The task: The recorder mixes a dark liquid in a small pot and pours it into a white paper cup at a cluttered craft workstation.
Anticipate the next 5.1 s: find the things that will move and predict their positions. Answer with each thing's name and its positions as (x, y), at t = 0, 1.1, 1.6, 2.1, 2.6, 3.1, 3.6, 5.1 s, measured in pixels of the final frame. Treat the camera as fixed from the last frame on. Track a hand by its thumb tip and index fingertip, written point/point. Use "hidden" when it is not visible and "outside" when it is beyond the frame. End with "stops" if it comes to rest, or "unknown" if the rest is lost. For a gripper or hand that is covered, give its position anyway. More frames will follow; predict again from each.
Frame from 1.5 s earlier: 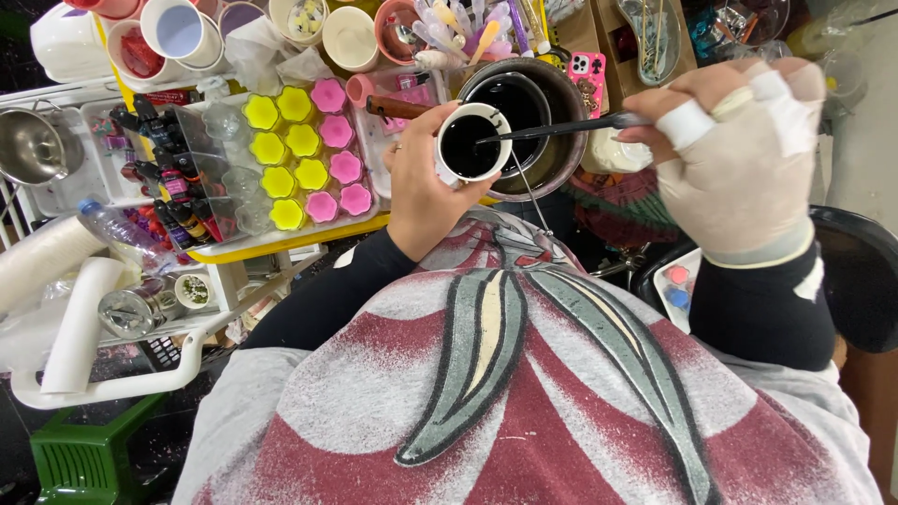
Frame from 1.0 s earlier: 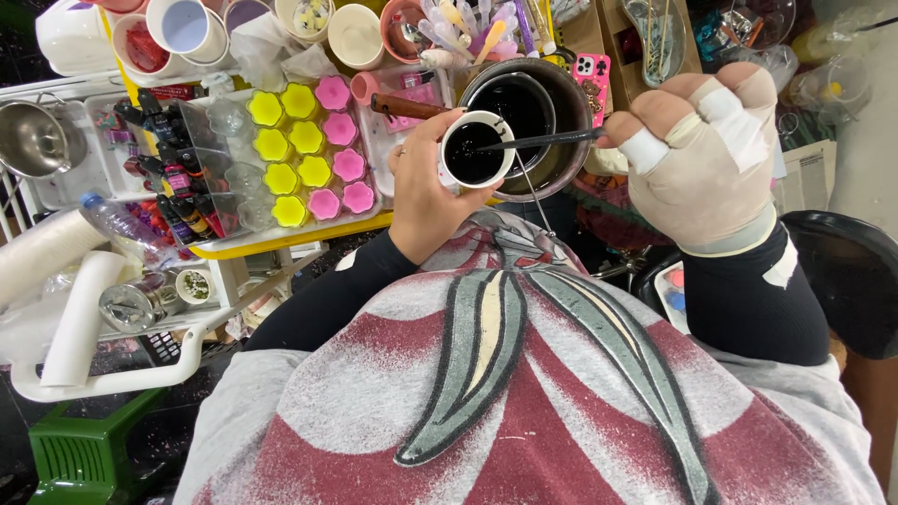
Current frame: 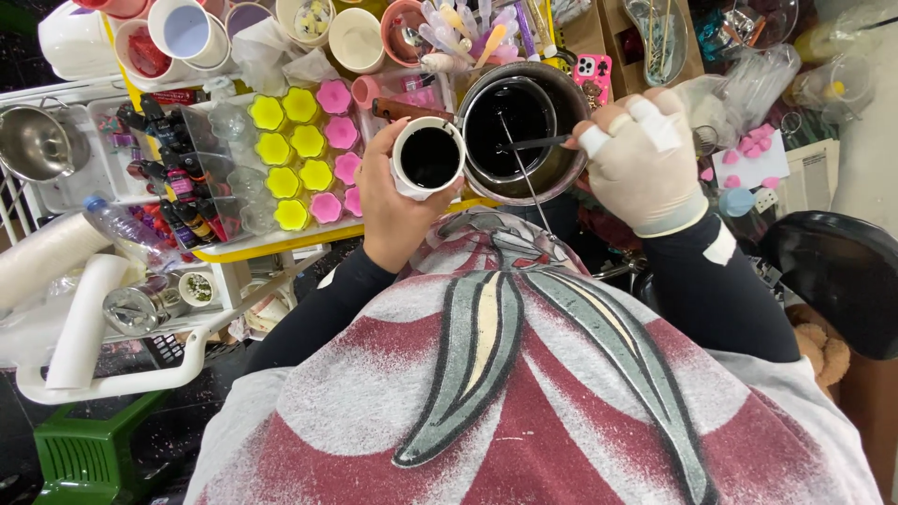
white paper cup: (428, 157) (429, 174) (423, 172) (428, 167) (444, 163) (474, 152) (474, 158) (419, 171)
dark narrow spatula: (536, 143) (529, 133) (540, 123) (537, 129) (552, 117) (566, 129) (541, 143) (487, 164)
left hand: (458, 178)/(405, 124) (458, 187)/(411, 136) (457, 186)/(410, 135) (463, 186)/(418, 133) (469, 190)/(427, 131) (492, 183)/(453, 118) (493, 189)/(456, 124) (436, 198)/(407, 146)
right hand: (579, 139)/(584, 140) (566, 150)/(554, 136) (568, 128)/(580, 111) (570, 120)/(586, 109) (622, 119)/(631, 113) (655, 139)/(659, 124) (611, 142)/(622, 137) (536, 164)/(541, 161)

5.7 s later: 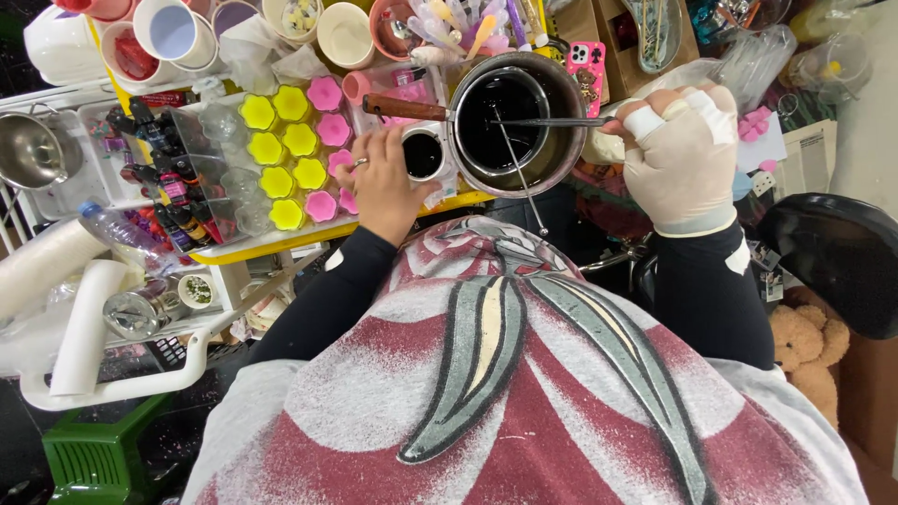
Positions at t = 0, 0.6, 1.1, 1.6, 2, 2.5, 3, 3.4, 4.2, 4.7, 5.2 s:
white paper cup: (422, 154) (448, 150) stops
dark narrow spatula: (554, 122) (568, 108) (577, 112) (568, 116) (583, 110) (592, 108) (593, 106) (572, 132) (554, 133) stops
thin metal stirring rod with ball end: (519, 170) (517, 138) (508, 151) (456, 133) (487, 135) (471, 136) (479, 133) (465, 130) (456, 129) stops
left hand: (436, 186)/(401, 130) (530, 218)/(559, 204) (511, 198)/(531, 177) (439, 127)/(437, 110) (466, 137)/(472, 116) (446, 132)/(445, 123) (462, 128)/(463, 122) (436, 124)/(435, 119) (436, 124)/(431, 106) stops
right hand: (626, 134)/(627, 129) (640, 125)/(638, 122) (649, 124)/(645, 127) (628, 137)/(640, 142) (643, 137)/(655, 144) (647, 134)/(660, 140) (647, 130)/(659, 139) (629, 143)/(644, 147) (584, 129)/(599, 124) (583, 128)/(598, 122) (592, 128)/(598, 121)

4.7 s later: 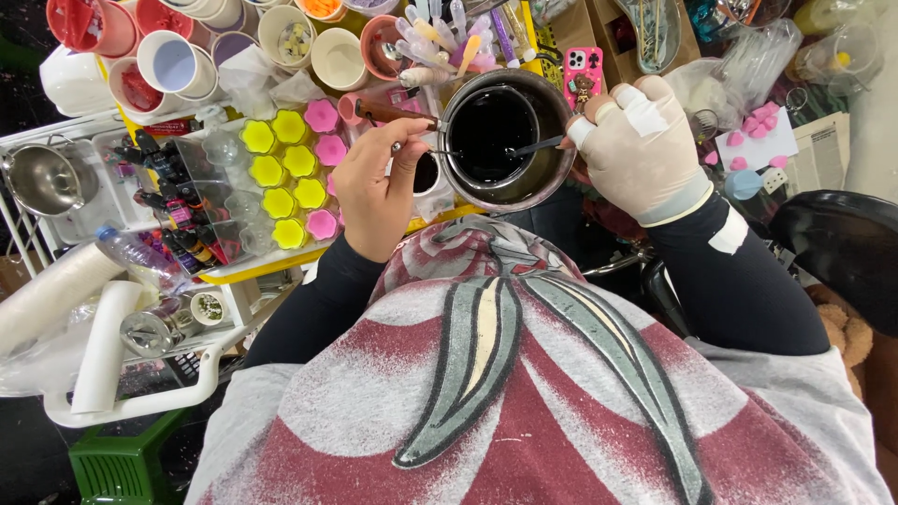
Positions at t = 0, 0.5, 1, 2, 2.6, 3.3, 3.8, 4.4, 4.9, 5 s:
dark narrow spatula: (540, 144) (541, 144) (538, 140) (539, 142) (546, 132) (523, 141) (535, 146) (525, 151) (514, 153) (516, 157)
thin metal stirring rod with ball end: (436, 151) (435, 151) (437, 150) (441, 150) (435, 138) (456, 125) (442, 120) (443, 127) stops
left hand: (424, 142)/(419, 124) (422, 142)/(420, 125) (423, 141)/(421, 125) (431, 137)/(430, 117) (414, 130)/(409, 118) (444, 110)/(434, 104) (411, 102)/(401, 95) (413, 107)/(410, 93) (412, 106)/(405, 92) (409, 102)/(400, 89)
right hand: (570, 141)/(584, 134) (578, 140)/(584, 133) (578, 142)/(586, 123) (578, 134)/(575, 123) (597, 128)/(596, 111) (564, 160)/(567, 134) (569, 167)/(570, 140) (556, 175)/(558, 149) (551, 178)/(549, 149) (550, 183)/(550, 155)

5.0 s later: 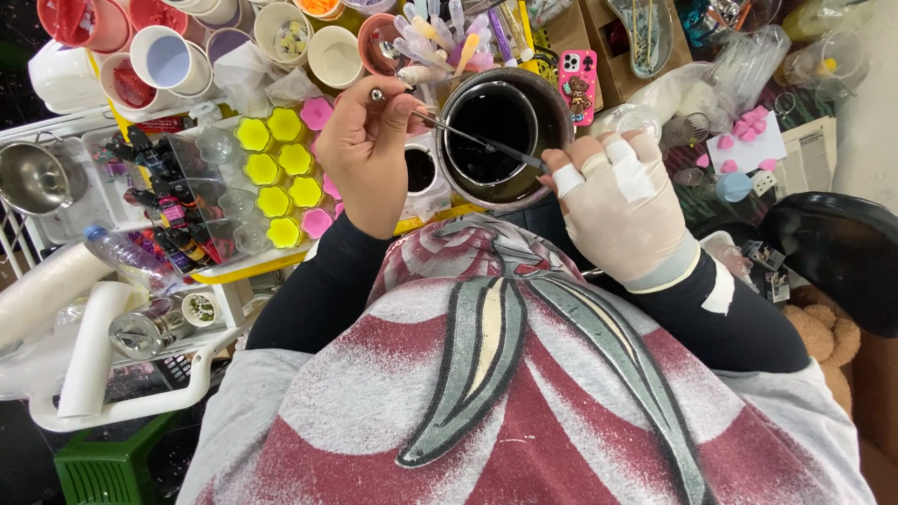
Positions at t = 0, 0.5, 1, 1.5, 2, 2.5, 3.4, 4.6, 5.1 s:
dark narrow spatula: (516, 154) (515, 152) (510, 154) (504, 155) (505, 154) (509, 149) (522, 142) (501, 152) (524, 133)
left hand: (409, 98)/(400, 86) (400, 93)/(391, 82) (408, 99)/(403, 91) (407, 92)/(392, 94) (402, 102)/(385, 106) (406, 108)/(390, 107) (411, 105)/(406, 91) (408, 105)/(409, 94) (409, 99)/(402, 84)
right hand: (550, 181)/(549, 152) (555, 187)/(550, 156) (546, 195)/(537, 157) (540, 196)/(534, 162) (546, 195)/(532, 160) (552, 181)/(547, 149) (571, 174)/(560, 141) (546, 216)/(525, 165) (563, 178)/(555, 142)

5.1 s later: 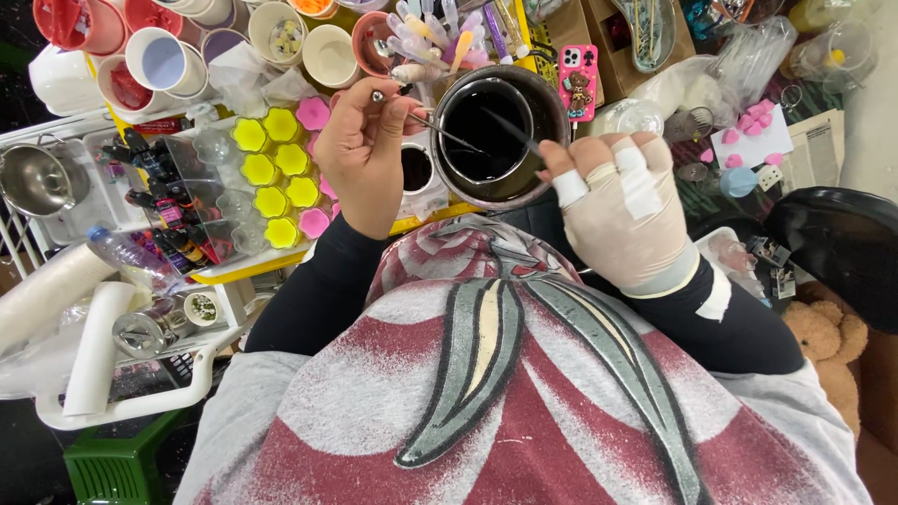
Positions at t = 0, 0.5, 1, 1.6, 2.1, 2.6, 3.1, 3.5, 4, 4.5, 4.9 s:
dark narrow spatula: (516, 133) (511, 143) (502, 148) (481, 159) (494, 157) (491, 163) (493, 169) (483, 161) (536, 140) (492, 161) (508, 135)
thin metal stirring rod with ball end: (432, 126) (431, 124) (425, 123) (418, 115) (422, 117) (424, 123) (417, 124) (413, 124) (418, 126) (429, 139) (411, 132)
left hand: (401, 100)/(394, 85) (399, 99)/(389, 86) (385, 100)/(379, 90) (389, 91)/(373, 88) (389, 94)/(379, 88) (395, 100)/(383, 95) (383, 104)/(371, 95) (382, 106)/(369, 101) (361, 109)/(351, 100) (384, 127)/(383, 128) (357, 120)/(352, 112)
right hand: (557, 179)/(548, 143) (562, 199)/(541, 154) (549, 209)/(524, 162) (532, 227)/(498, 182) (547, 203)/(514, 170) (536, 220)/(505, 186) (537, 225)/(509, 192) (542, 233)/(507, 187) (574, 178)/(573, 159) (526, 216)/(515, 189) (545, 189)/(536, 162)

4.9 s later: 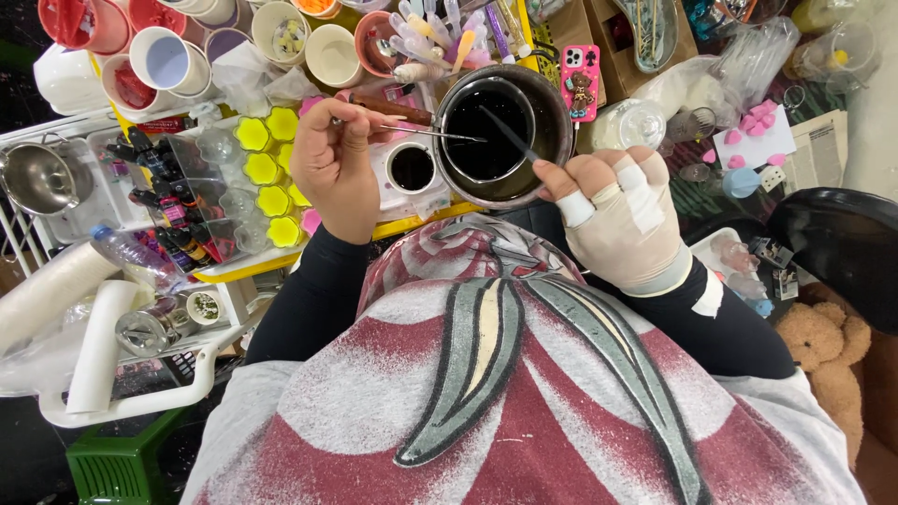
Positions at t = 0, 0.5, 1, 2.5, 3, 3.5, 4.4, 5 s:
white paper cup: (411, 168) (411, 168) (411, 168) (408, 170) (412, 165) (414, 165) (410, 166) (395, 182)
dark narrow spatula: (511, 135) (527, 144) (526, 163) (535, 130) (521, 129) (521, 133) (521, 131) (532, 123)
thin metal stirring rod with ball end: (414, 132) (245, 58) hidden hidden hidden hidden hidden hidden
left hand: (361, 119)/(356, 112) (155, 41)/(146, 28) outside (420, 204)/(370, 159) (426, 197)/(384, 146) (432, 190)/(389, 139) (428, 182)/(388, 146) (421, 202)/(375, 159)
right hand: (547, 189)/(538, 161) (566, 180)/(562, 157) (566, 195)/(563, 171) (568, 149)/(565, 124) (558, 130)/(560, 112) (561, 124)/(557, 118) (563, 131)/(555, 105) (568, 114)/(575, 104)

